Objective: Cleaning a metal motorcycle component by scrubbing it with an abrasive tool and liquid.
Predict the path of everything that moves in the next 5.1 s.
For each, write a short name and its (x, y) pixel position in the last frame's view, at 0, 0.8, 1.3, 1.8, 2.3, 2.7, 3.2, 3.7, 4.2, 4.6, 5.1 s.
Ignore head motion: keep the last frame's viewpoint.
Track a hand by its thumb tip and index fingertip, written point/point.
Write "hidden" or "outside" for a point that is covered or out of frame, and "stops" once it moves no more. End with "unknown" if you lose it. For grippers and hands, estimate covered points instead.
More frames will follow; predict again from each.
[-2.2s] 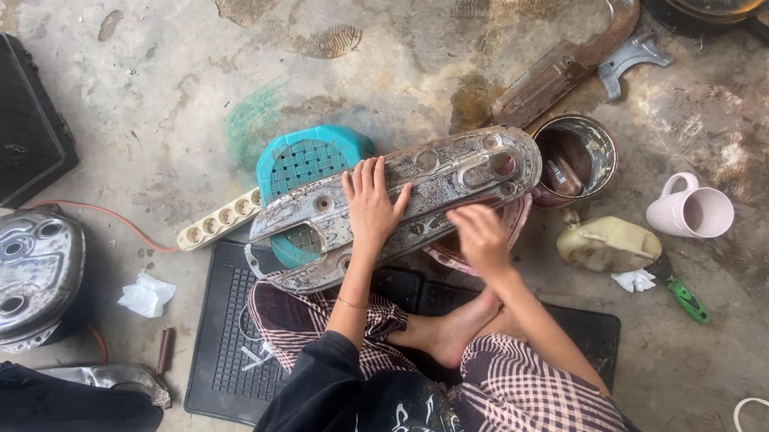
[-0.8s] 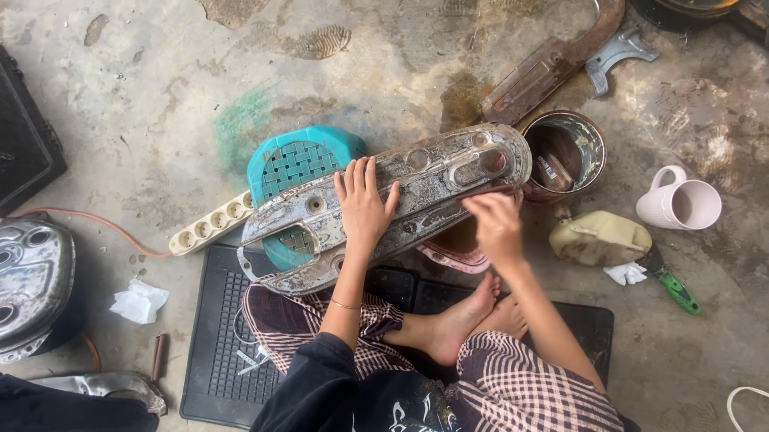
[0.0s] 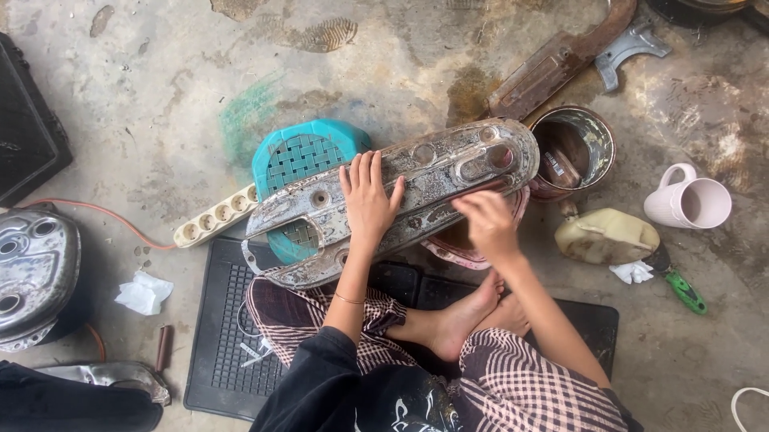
folded reddish-brown sandpaper: (481, 191) (462, 200) (523, 179) (447, 206) (495, 184) (455, 201) (485, 189) (487, 184) (502, 185) (502, 186) (498, 193)
left hand: (401, 177)/(378, 153) (400, 177)/(377, 154) (400, 178)/(377, 154) (399, 177)/(376, 154) (400, 177)/(377, 153) (399, 177)/(376, 154) (399, 176)/(376, 154) (397, 176)/(376, 154) (397, 179)/(376, 154) (397, 178)/(377, 154) outside
right hand: (471, 205)/(456, 204) (457, 214)/(440, 213) (512, 192)/(495, 188) (441, 217)/(426, 217) (487, 198)/(471, 197) (449, 211)/(435, 211) (476, 204)/(459, 202) (479, 199)/(462, 199) (493, 196)/(476, 195) (494, 199)/(476, 195) (485, 203)/(471, 195)

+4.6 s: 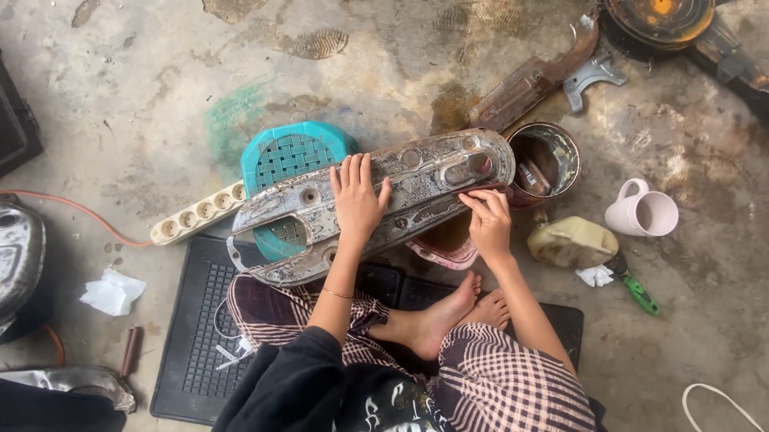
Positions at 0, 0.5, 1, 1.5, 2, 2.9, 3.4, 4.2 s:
folded reddish-brown sandpaper: (485, 190) (481, 196) (479, 192) (443, 202) (479, 189) (435, 210) (440, 208) (458, 201)
left hand: (388, 180)/(369, 157) (387, 425)/(439, 423) unknown
right hand: (477, 203)/(461, 198) (469, 206)/(456, 198) (470, 205)/(456, 197) (433, 216)/(423, 212) (464, 203)/(453, 200) (424, 224)/(415, 226) (430, 221)/(420, 223) (448, 214)/(436, 215)

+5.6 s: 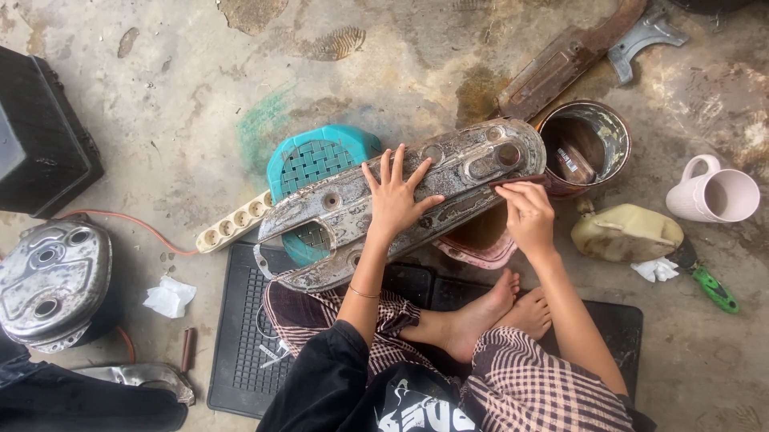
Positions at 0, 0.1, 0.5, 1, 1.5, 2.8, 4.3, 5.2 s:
folded reddish-brown sandpaper: (521, 181) (508, 187) (498, 195) (459, 207) (465, 204) (464, 207) (500, 192) (493, 192)
right hand: (507, 196)/(494, 194) (494, 203)/(480, 202) (484, 209)/(470, 209) (448, 223)/(439, 226) (455, 218)/(444, 221) (456, 222)/(445, 223) (487, 206)/(473, 204) (479, 206)/(466, 205)

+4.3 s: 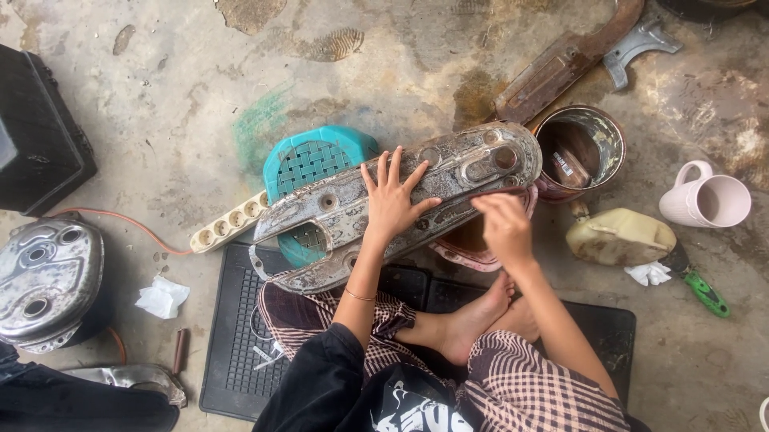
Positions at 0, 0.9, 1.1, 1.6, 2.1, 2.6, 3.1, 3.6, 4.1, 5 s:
folded reddish-brown sandpaper: (499, 193) (491, 193) (453, 213) (483, 198) (515, 187) (443, 216) (512, 186) (490, 193) (447, 213) (461, 207)
right hand: (485, 207)/(472, 205) (478, 207)/(464, 206) (442, 228)/(431, 229) (472, 210)/(458, 211) (500, 199)/(486, 196) (430, 232)/(422, 233) (496, 199)/(483, 197) (478, 205)/(465, 204) (437, 226)/(427, 228) (451, 222)/(437, 221)

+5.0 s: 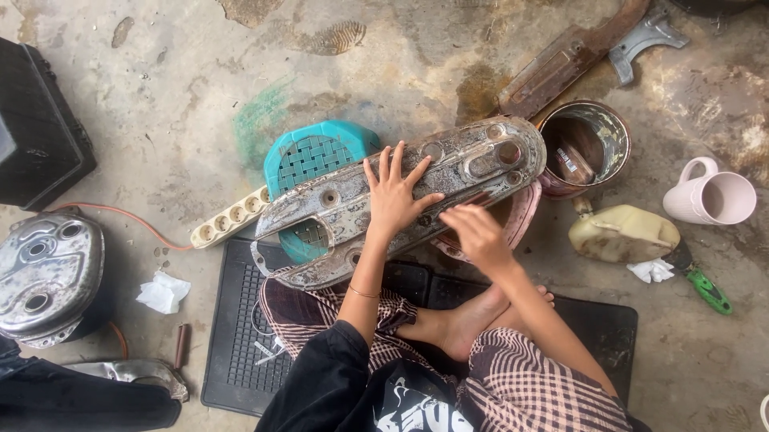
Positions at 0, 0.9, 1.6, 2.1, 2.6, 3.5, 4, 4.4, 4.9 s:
folded reddish-brown sandpaper: (466, 204) (451, 215) (446, 216) (497, 188) (511, 185) (534, 181) (475, 200) (496, 191) (514, 184)
right hand: (456, 219)/(442, 217) (442, 231)/(432, 229) (439, 229)/(428, 229) (483, 201)/(470, 199) (497, 198)/(484, 195) (519, 189)/(505, 185) (465, 213)/(452, 214) (484, 203)/(470, 202) (499, 196)/(486, 194)

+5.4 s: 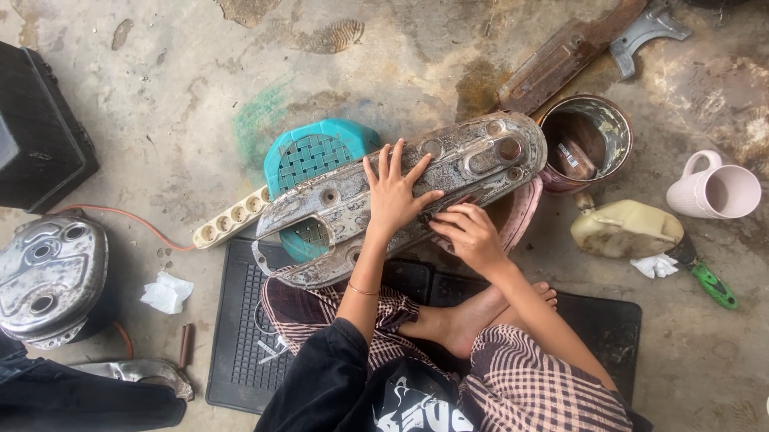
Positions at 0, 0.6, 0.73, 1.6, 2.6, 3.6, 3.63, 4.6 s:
folded reddish-brown sandpaper: (454, 208) (465, 200) (455, 205) (473, 195) (514, 181) (454, 206) stops
right hand: (446, 221)/(434, 225) (455, 210)/(443, 212) (446, 218)/(435, 220) (464, 208)/(451, 210) (502, 191)/(488, 188) (446, 216)/(435, 220) (441, 220)/(430, 224) (437, 223)/(429, 226)

